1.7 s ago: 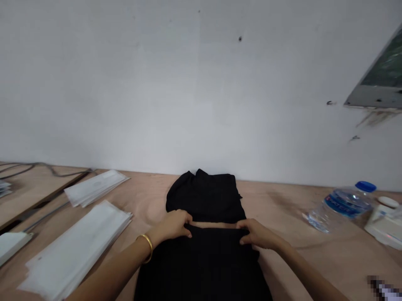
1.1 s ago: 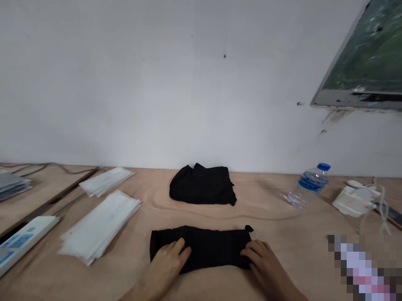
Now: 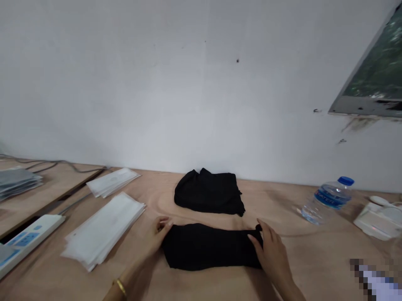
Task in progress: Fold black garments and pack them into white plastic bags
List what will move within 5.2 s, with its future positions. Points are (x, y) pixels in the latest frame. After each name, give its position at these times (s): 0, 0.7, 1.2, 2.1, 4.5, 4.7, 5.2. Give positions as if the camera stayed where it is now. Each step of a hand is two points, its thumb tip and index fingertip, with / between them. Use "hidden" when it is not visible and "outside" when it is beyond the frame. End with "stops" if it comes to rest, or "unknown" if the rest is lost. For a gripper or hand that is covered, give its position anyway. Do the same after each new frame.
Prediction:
black garment: (212, 247) (218, 248) (219, 248) (230, 249) (228, 259) (224, 258) (221, 250)
left hand: (172, 223)/(170, 223) (166, 230)/(164, 230) (171, 235)/(169, 234) unknown
right hand: (249, 232)/(252, 222) (186, 262)/(189, 231) (188, 270)/(197, 237) (200, 225)/(198, 220) (245, 241)/(237, 252) (237, 234)/(233, 248) (220, 249)/(220, 230)

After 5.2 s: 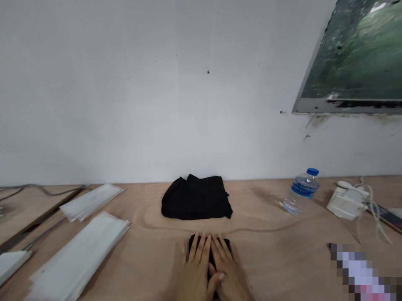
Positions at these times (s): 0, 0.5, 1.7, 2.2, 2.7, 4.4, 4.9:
black garment: (210, 261) (208, 260) hidden hidden (212, 258) (192, 278) hidden
white translucent plastic bag: hidden hidden (81, 257) (84, 258) (139, 278) (180, 279) (184, 276)
left hand: (216, 272)/(208, 240) (208, 275)/(200, 242) (95, 268)/(97, 262) (95, 265)/(99, 265) (151, 274)/(155, 276) (194, 298)/(200, 298) unknown
right hand: (209, 261)/(209, 240) (210, 265)/(217, 242) unknown

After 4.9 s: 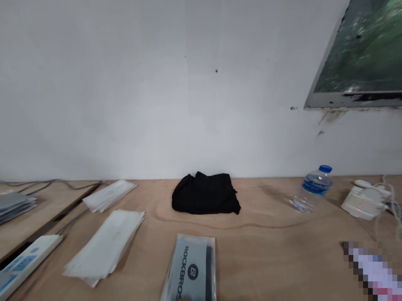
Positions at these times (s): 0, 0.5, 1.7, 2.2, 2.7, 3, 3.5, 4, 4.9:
white translucent plastic bag: (196, 261) (199, 258) (195, 257) (273, 208) (279, 209) stops
black garment: (205, 195) (205, 195) (205, 195) (205, 195) (205, 195) (205, 192) (204, 244) (204, 267) (209, 252)

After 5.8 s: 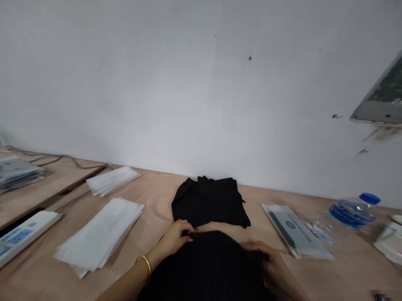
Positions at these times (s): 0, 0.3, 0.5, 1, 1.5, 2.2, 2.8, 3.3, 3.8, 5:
black garment: (210, 269) (211, 274) (211, 275) (213, 272) (203, 273) (208, 273) (211, 270) (215, 285) (214, 298) (221, 272)
left hand: (190, 238)/(193, 238) (184, 240)/(195, 246) (178, 243)/(200, 237) (210, 280)/(209, 242) (169, 232)/(169, 230) (182, 252)/(187, 237) (203, 248)/(203, 235) (194, 249)/(198, 245) outside (175, 249)/(171, 242)
right hand: (254, 257)/(249, 256) (259, 259)/(251, 261) (266, 259)/(255, 250) (230, 279)/(241, 254) (233, 270)/(243, 245) (223, 272)/(230, 249) (251, 258)/(245, 251) (266, 267)/(258, 261) outside (271, 255)/(271, 250)

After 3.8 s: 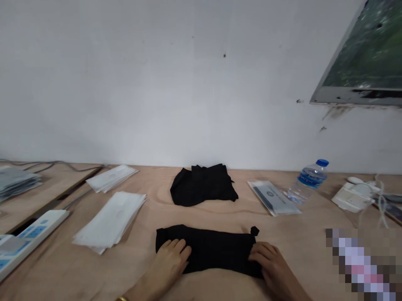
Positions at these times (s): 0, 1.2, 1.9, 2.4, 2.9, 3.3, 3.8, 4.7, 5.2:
black garment: (210, 250) (215, 233) (222, 232) (225, 231) (232, 231) (233, 231) (235, 231) (236, 229) (227, 242)
left hand: (182, 263)/(189, 257) (176, 221)/(173, 218) (176, 224)/(173, 221) (183, 217)/(178, 225) (204, 248)/(210, 239) (210, 248)/(216, 239) (213, 252)/(217, 246) (205, 249)/(214, 240) (229, 263)/(230, 265)
right hand: (267, 270)/(248, 265) (253, 216)/(254, 214) (199, 241)/(192, 225) (193, 251)/(194, 230) (222, 217)/(220, 217) (206, 209)/(206, 211) (212, 211)/(212, 215) (226, 239)/(219, 230) unknown

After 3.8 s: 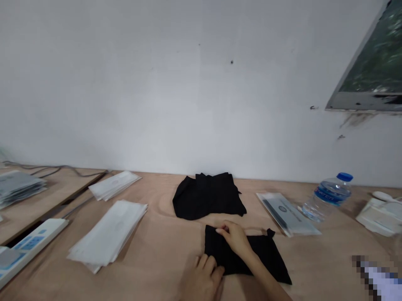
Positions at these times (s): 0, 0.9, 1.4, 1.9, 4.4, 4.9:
black garment: (245, 254) (245, 251) (237, 271) (231, 266) hidden hidden
white translucent plastic bag: hidden hidden hidden hidden (111, 235) (178, 249)
left hand: (218, 278)/(224, 270) (210, 273)/(220, 263) (240, 300)/outside unknown
right hand: (218, 228)/(218, 231) (234, 264)/(226, 251) unknown

